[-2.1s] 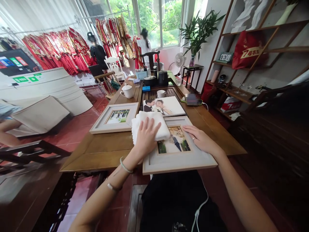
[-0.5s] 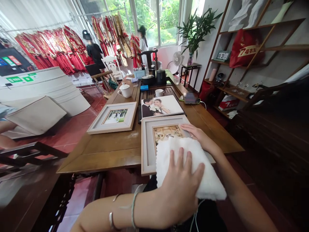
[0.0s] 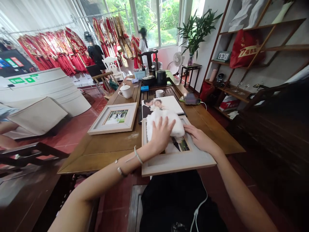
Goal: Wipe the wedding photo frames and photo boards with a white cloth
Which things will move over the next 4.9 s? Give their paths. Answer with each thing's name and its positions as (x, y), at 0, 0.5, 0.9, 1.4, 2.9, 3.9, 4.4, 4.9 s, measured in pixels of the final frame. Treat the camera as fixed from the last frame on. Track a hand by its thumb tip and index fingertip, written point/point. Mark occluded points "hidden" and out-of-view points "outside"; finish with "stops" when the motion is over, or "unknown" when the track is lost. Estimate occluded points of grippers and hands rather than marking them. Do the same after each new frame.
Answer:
white cloth: (164, 125) (166, 127) (176, 153) (150, 138) (163, 133) (167, 127) (185, 156) (151, 164)
left hand: (165, 132)/(175, 121) (161, 133)/(176, 129) (179, 172)/(188, 153) (152, 152)/(159, 134) (168, 146)/(171, 130) (172, 140)/(174, 124) (196, 174)/(195, 149) (154, 184)/(162, 156)

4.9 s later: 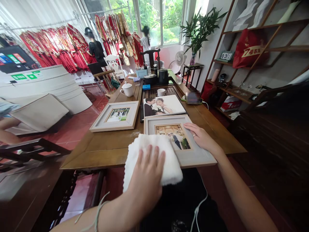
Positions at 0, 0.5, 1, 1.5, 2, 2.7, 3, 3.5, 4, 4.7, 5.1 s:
white cloth: (153, 161) (164, 121) (161, 126) (153, 162) (152, 124) (166, 163) (160, 138) (166, 129) (175, 168) (168, 123) (168, 127)
left hand: (155, 181)/(164, 153) (162, 132)/(175, 121) (159, 137)/(172, 129) (154, 182)/(167, 154) (156, 135)/(161, 122) (170, 186)/(179, 155) (167, 154)/(171, 134) (174, 144)/(178, 128) (174, 190)/(190, 161) (165, 131)/(179, 124) (168, 136)/(179, 129)

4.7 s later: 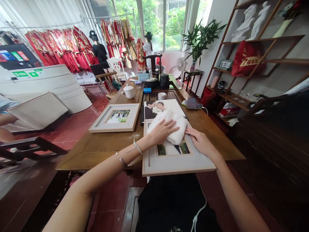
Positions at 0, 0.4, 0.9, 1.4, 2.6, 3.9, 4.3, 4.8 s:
white cloth: (168, 127) (168, 131) (192, 170) (174, 162) (154, 152) (153, 151) (159, 174) (156, 129)
left hand: (165, 134)/(179, 128) (168, 139)/(179, 133) (207, 194)/(203, 162) (183, 175)/(184, 156) (157, 169)/(168, 148) (154, 171)/(166, 147) (158, 198)/(172, 163) (161, 141)/(165, 125)

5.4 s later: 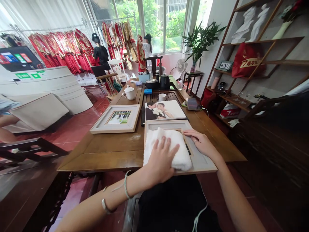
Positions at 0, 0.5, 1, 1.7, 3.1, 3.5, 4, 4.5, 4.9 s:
white cloth: (167, 150) (172, 164) (176, 141) (176, 174) (150, 131) (152, 166) (152, 130) (152, 132) (159, 162)
left hand: (171, 167)/(178, 145) (178, 187)/(184, 156) (184, 155)/(182, 135) (185, 186)/(194, 173) (150, 140)/(163, 135) (158, 187)/(166, 158) (164, 144)/(164, 125) (163, 145)/(164, 129) (173, 188)/(175, 156)

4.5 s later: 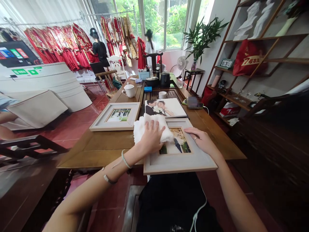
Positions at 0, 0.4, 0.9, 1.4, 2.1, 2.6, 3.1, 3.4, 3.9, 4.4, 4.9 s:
white cloth: (152, 130) (159, 160) (157, 133) (158, 123) (172, 163) (167, 123) (173, 120) (167, 137) (190, 161) (164, 129) (167, 123)
left hand: (164, 143)/(164, 127) (173, 185)/(175, 153) (168, 149)/(168, 129) (171, 135)/(171, 120) (182, 186)/(189, 156) (169, 131)/(180, 123) (171, 131)/(184, 126) (172, 151)/(181, 141) (208, 180)/(203, 160) (174, 138)/(175, 128) (172, 133)/(180, 125)

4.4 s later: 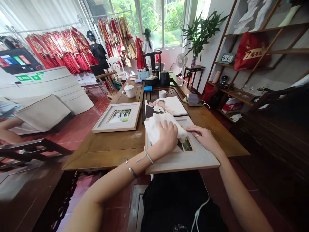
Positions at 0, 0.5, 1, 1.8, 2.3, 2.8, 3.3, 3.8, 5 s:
white cloth: (164, 128) (167, 122) (162, 168) (155, 123) (163, 148) (153, 136) (151, 130) (160, 169) (166, 137)
left hand: (175, 137)/(175, 127) (173, 132)/(181, 123) (171, 186)/(183, 166) (160, 131)/(167, 120) (171, 166)/(181, 148) (157, 148)/(165, 131) (159, 143)/(163, 128) (171, 195)/(177, 161) (175, 152)/(181, 136)

